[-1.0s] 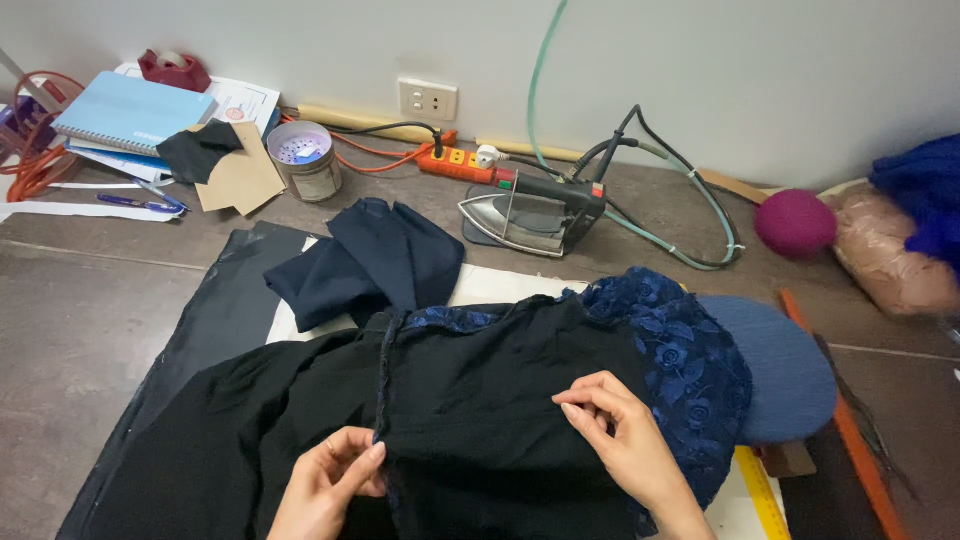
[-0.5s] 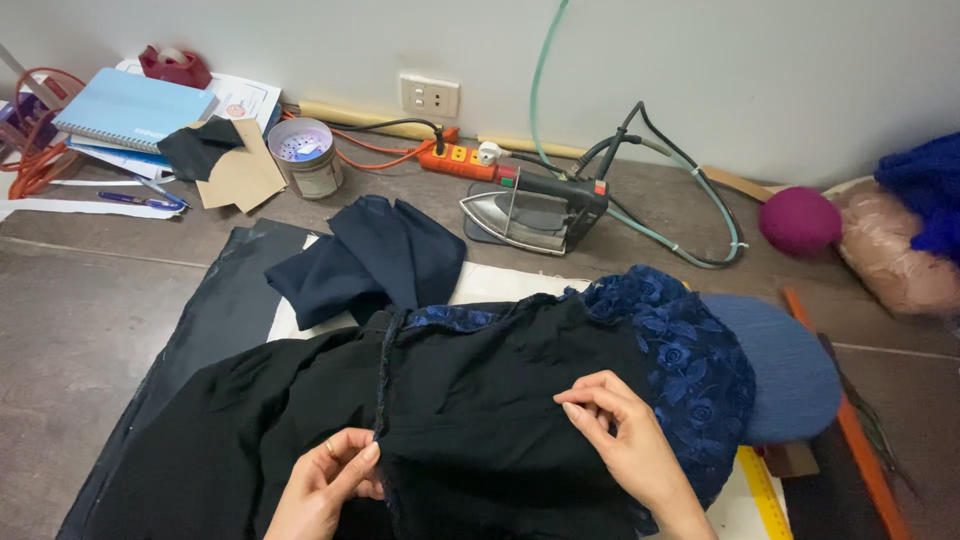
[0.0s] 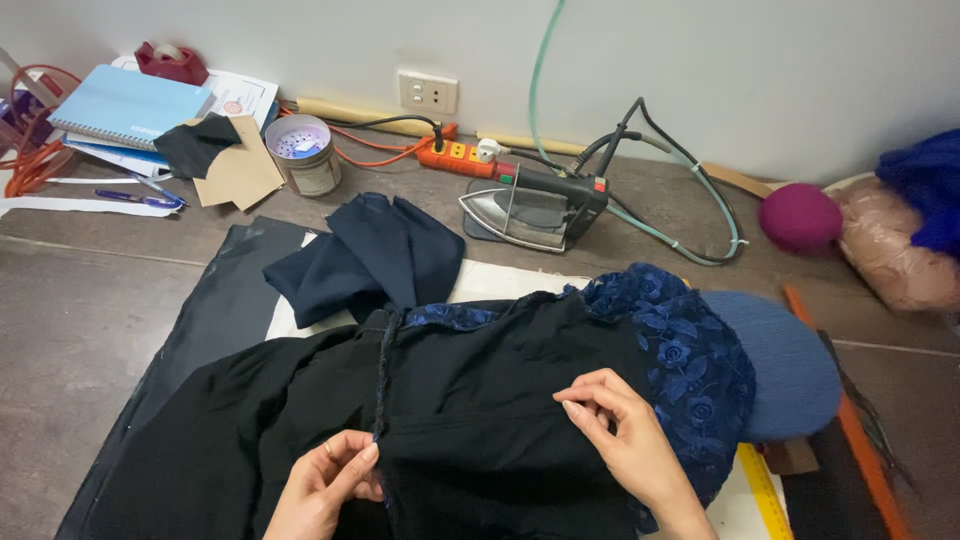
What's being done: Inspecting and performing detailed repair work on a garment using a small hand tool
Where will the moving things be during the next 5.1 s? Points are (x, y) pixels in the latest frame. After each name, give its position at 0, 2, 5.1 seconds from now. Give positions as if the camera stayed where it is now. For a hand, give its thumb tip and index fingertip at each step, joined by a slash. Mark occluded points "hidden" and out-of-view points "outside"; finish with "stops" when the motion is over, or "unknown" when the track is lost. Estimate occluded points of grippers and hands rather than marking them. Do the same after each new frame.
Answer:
black garment with blue lace: (450, 420) (423, 419) (417, 423)
left hand: (374, 448)/(381, 454) (228, 455)/(228, 476) (224, 466)/(227, 458)
right hand: (568, 406)/(552, 405) (613, 287)/(616, 295) (594, 302)/(599, 314)

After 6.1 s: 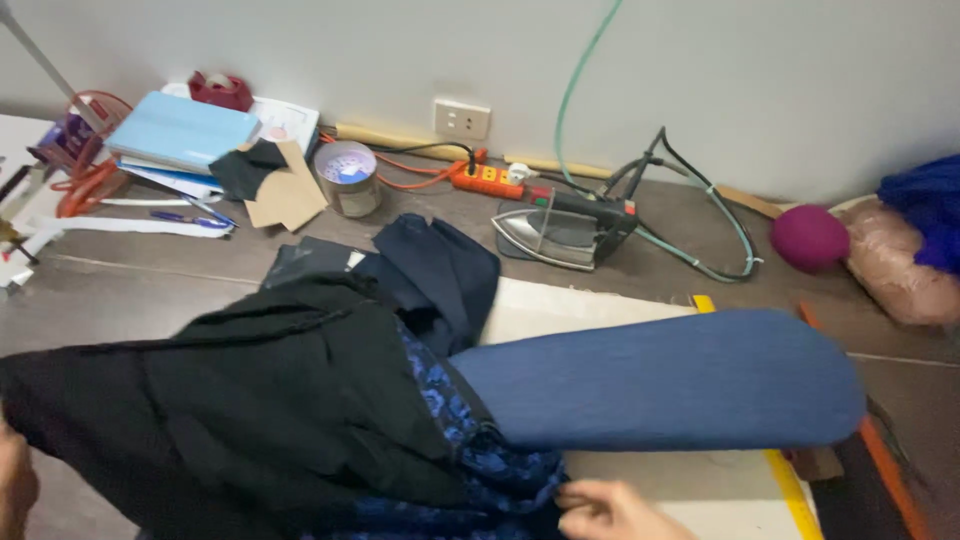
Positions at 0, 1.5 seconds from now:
black garment with blue lace: (285, 428) (232, 390)
left hand: (26, 418)/(7, 361) (128, 376)/(185, 374)
right hand: (560, 516)/(550, 490) (172, 415)/(174, 423)

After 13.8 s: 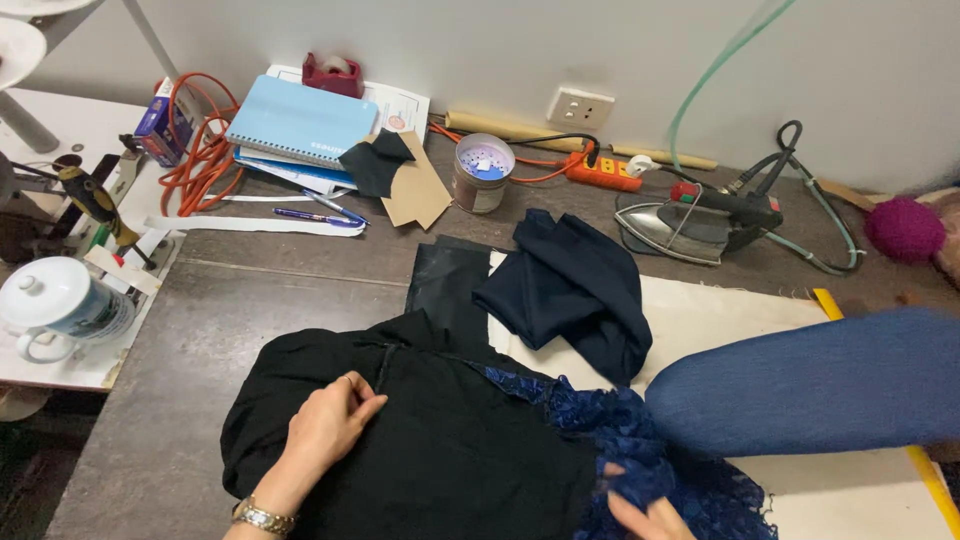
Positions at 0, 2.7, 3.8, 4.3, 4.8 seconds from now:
black garment with blue lace: (465, 447) (147, 311) stops
left hand: (385, 396)/(364, 400) outside outside outside outside
right hand: (609, 500)/(604, 461) outside outside outside outside

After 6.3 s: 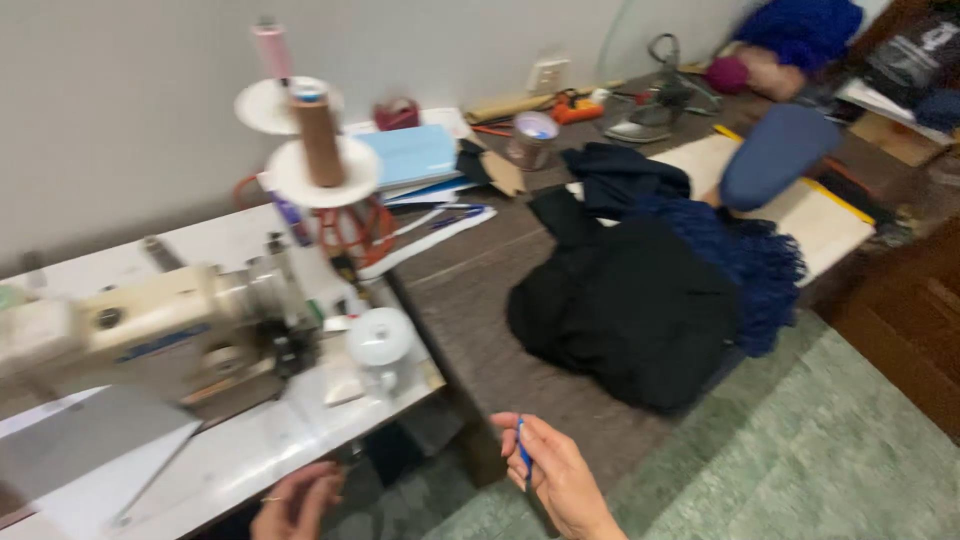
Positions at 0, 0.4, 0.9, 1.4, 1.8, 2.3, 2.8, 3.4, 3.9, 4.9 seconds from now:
black garment with blue lace: (653, 300) (653, 300) (653, 300) (698, 300) (758, 250) (787, 248) (843, 235) (763, 262) (767, 264) (750, 273)
blue seam ripper: (523, 447) (725, 357) (869, 332) (789, 244) (767, 215) (797, 213) (868, 194) (763, 234) (756, 243) (753, 248)
left hand: (327, 479)/(329, 466) (565, 404)/(568, 400) (585, 318)/(569, 320) (570, 321)/(561, 330) (621, 321)/(613, 316) (661, 347)/(654, 334) (694, 344)/(684, 332) (679, 304)/(677, 309) (671, 305)/(666, 302) (635, 318)/(636, 315)
right hand: (522, 428)/(495, 421) (654, 384)/(644, 384) (775, 351)/(742, 359) (716, 275)/(705, 284) (694, 251)/(671, 252) (718, 265)/(712, 270) (768, 241)/(757, 253) (691, 270)/(679, 274) (700, 271)/(676, 284) (682, 282)/(675, 289)

